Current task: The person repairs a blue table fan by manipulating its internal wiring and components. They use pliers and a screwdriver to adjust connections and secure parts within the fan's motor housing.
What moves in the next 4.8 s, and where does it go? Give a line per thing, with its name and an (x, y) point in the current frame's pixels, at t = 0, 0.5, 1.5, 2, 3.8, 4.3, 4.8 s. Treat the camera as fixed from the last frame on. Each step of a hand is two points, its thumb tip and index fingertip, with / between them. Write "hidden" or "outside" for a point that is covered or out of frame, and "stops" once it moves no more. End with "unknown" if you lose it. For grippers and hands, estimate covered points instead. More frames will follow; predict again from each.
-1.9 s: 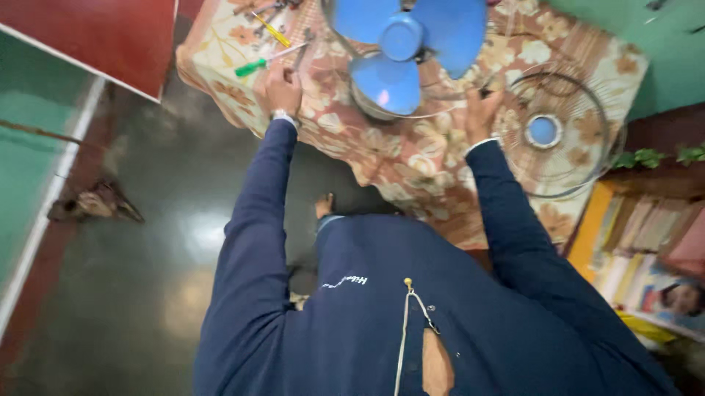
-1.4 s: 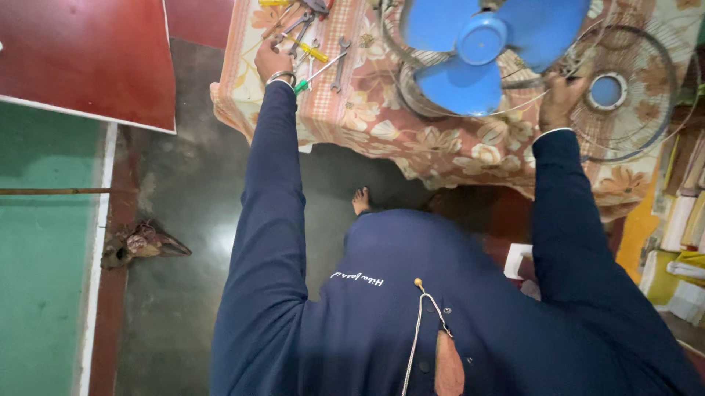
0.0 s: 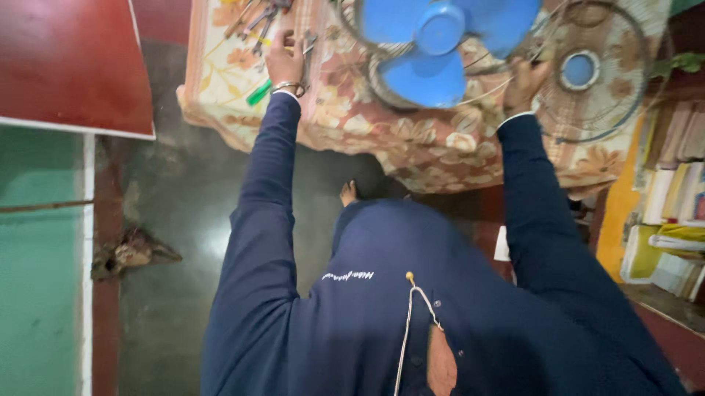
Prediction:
blue table fan: (439, 33) (452, 72) (367, 37) (367, 55) (347, 46) stops
slim dark metal tool: hidden hidden (338, 64) (430, 56) hidden hidden hidden
left hand: (298, 42)/(291, 36) outside (347, 60)/(350, 51) (420, 68)/(437, 61) unknown
right hand: (519, 60)/(532, 44) (533, 91)/(541, 80) (454, 51)/(469, 33) (429, 53)/(449, 32) (423, 57)/(439, 47) (426, 56)/(443, 49) (431, 50)/(444, 42)

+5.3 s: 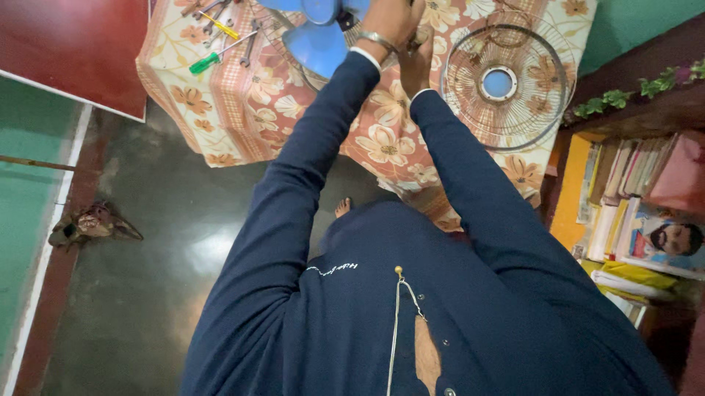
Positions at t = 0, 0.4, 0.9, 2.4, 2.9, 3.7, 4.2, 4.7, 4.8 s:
blue table fan: (322, 18) (319, 15) (323, 17) (325, 3) (321, 2) (319, 11) stops
slim dark metal tool: hidden (397, 43) (388, 37) hidden hidden (387, 27) hidden hidden hidden
left hand: (422, 2)/(412, 3) (398, 64)/(395, 50) (384, 49)/(382, 38) outside (421, 10)/(412, 13) (393, 25)/(392, 19) outside/(399, 4) outside/(402, 3) outside/(405, 2)
right hand: (398, 38)/(409, 35) (401, 40)/(412, 27) (396, 39)/(412, 29) (401, 43)/(416, 34) (397, 38)/(412, 32) (397, 44)/(410, 30) (395, 45)/(430, 32) (400, 44)/(419, 37) (401, 44)/(419, 37)

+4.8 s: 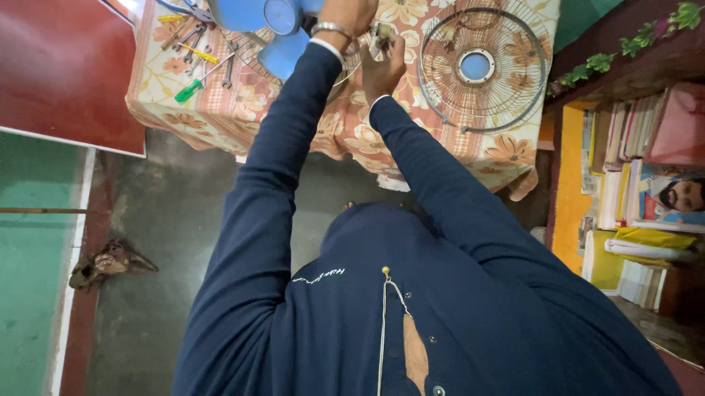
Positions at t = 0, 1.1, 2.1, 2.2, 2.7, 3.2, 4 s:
blue table fan: (282, 20) (284, 17) (283, 19) (283, 18) (284, 18) (286, 21) (298, 27)
slim dark metal tool: hidden (354, 5) hidden hidden (359, 45) (370, 64) (390, 73)
left hand: outside/(363, 4) (358, 5)/(355, 5) (380, 3)/(372, 5) (374, 17)/(368, 17) (355, 66)/(354, 51) (356, 83)/(362, 74) (387, 73)/(388, 80)
right hand: (364, 44)/(380, 36) (364, 42)/(384, 32) (364, 44)/(381, 36) (364, 45)/(381, 32) (364, 45)/(382, 34) (374, 48)/(390, 36) (395, 43)/(396, 35)

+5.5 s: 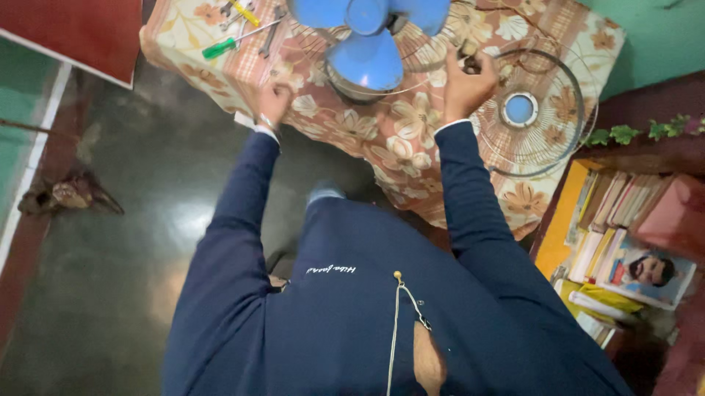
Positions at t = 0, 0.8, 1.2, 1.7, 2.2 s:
blue table fan: (368, 21) (415, 106) (406, 101) (407, 79) (405, 68)
blue-handled pliers: outside outside (258, 20) (310, 69) (347, 125)
left hand: (288, 86)/(290, 85) outside (256, 17)/(252, 10) (292, 82)/(280, 64) (304, 113)/(299, 103)
right hand: (451, 48)/(466, 58) (493, 131)/(508, 138) (493, 132)/(512, 137) (492, 113)/(506, 121) (486, 101)/(503, 111)

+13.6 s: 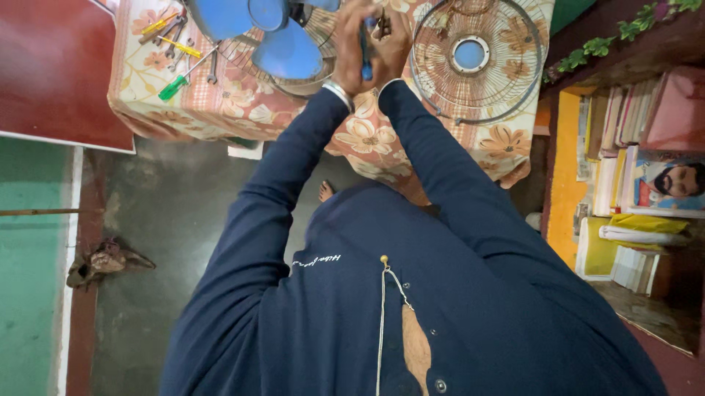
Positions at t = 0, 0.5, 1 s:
blue-handled pliers: (366, 49) (354, 36) (342, 21)

